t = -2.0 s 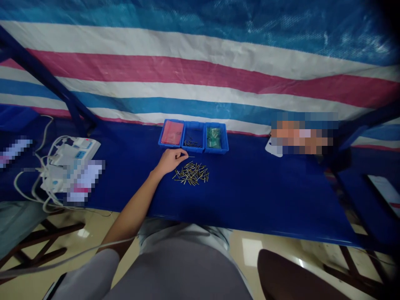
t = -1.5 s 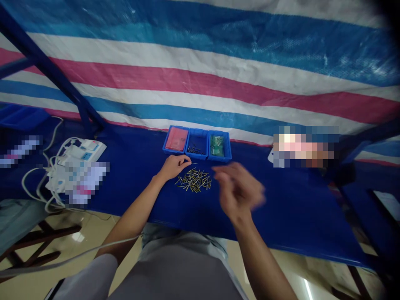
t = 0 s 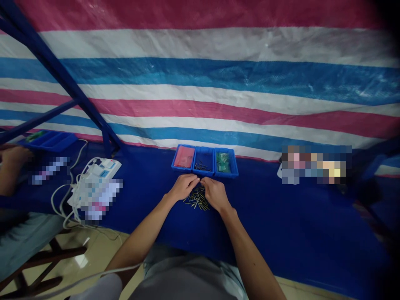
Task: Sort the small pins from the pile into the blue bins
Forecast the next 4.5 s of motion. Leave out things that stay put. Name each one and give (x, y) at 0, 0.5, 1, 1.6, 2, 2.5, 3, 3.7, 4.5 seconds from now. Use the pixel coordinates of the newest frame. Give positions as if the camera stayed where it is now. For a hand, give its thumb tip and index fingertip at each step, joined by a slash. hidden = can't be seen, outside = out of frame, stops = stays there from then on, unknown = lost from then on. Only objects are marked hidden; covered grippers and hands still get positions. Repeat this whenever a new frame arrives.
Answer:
small metal pin: (200, 180) (201, 179) (200, 179) (214, 163) hidden hidden hidden hidden hidden
left hand: (200, 180)/(195, 188) (200, 180)/(201, 182) (198, 177)/(198, 183) (200, 180)/(199, 183) (200, 183)/(199, 184) (201, 188)/(200, 185) (201, 186)/(200, 186) (198, 182)/(199, 183) (199, 181)/(199, 182)
right hand: (204, 182)/(202, 187) (204, 181)/(200, 182) (207, 181)/(201, 180) (216, 169)/(215, 163) (206, 183)/(202, 182) (205, 184)/(202, 184) (205, 182)/(203, 183) stops

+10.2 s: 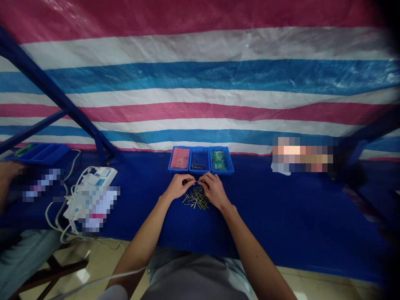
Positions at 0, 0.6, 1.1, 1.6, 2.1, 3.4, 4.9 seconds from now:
small metal pin: (197, 181) (197, 182) (197, 182) (197, 182) (198, 182) (198, 181) (206, 171)
right hand: (200, 181)/(200, 183) (199, 182)/(197, 182) (199, 181)/(197, 183) (200, 181)/(198, 184) (201, 180)/(201, 185) (201, 181)/(200, 184) (209, 173)/(207, 173)

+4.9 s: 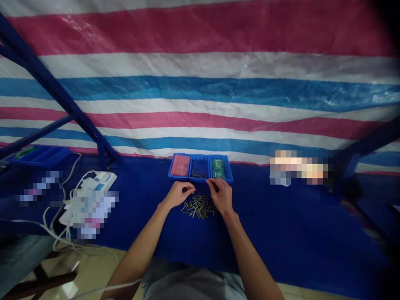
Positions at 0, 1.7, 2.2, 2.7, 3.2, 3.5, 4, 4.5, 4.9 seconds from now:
small metal pin: hidden hidden hidden hidden hidden hidden (213, 205) (215, 203) (206, 194)

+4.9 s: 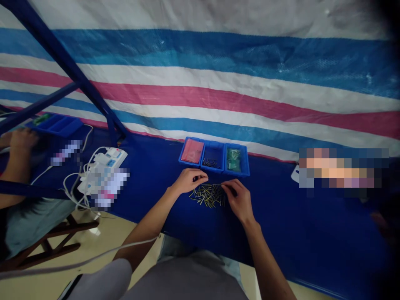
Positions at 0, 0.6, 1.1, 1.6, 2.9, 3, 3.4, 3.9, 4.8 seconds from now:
right hand: (224, 185)/(222, 186) (218, 182)/(215, 181) (217, 182)/(214, 180) (218, 183)/(215, 182) (216, 183)/(216, 181) (216, 183)/(215, 181) (217, 183)/(216, 182) stops

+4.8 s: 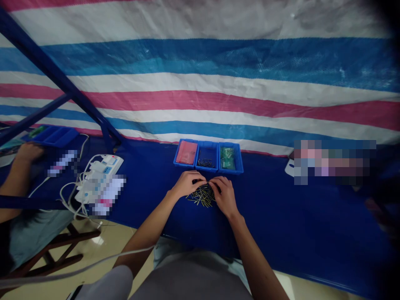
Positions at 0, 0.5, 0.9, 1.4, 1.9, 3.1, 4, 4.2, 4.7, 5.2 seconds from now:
small metal pin: (208, 182) (207, 181) (208, 181) (207, 181) (208, 182) (209, 181) (210, 181) (210, 181) (201, 169) (202, 167)
left hand: (206, 182)/(207, 182) (206, 181)/(206, 181) (207, 182)/(206, 182) (207, 182)/(206, 182) (207, 182)/(207, 182) (206, 181)/(207, 181) (206, 181)/(207, 181) (206, 180)/(206, 181) (199, 170)/(199, 171) (200, 172)/(201, 168)
right hand: (211, 183)/(208, 183) (211, 183)/(209, 183) (211, 183)/(208, 183) (211, 183)/(209, 183) (212, 182)/(210, 184) (213, 182)/(213, 184) (215, 181)/(213, 183) (215, 181)/(213, 183) (220, 178)/(217, 181) (218, 179)/(216, 181)

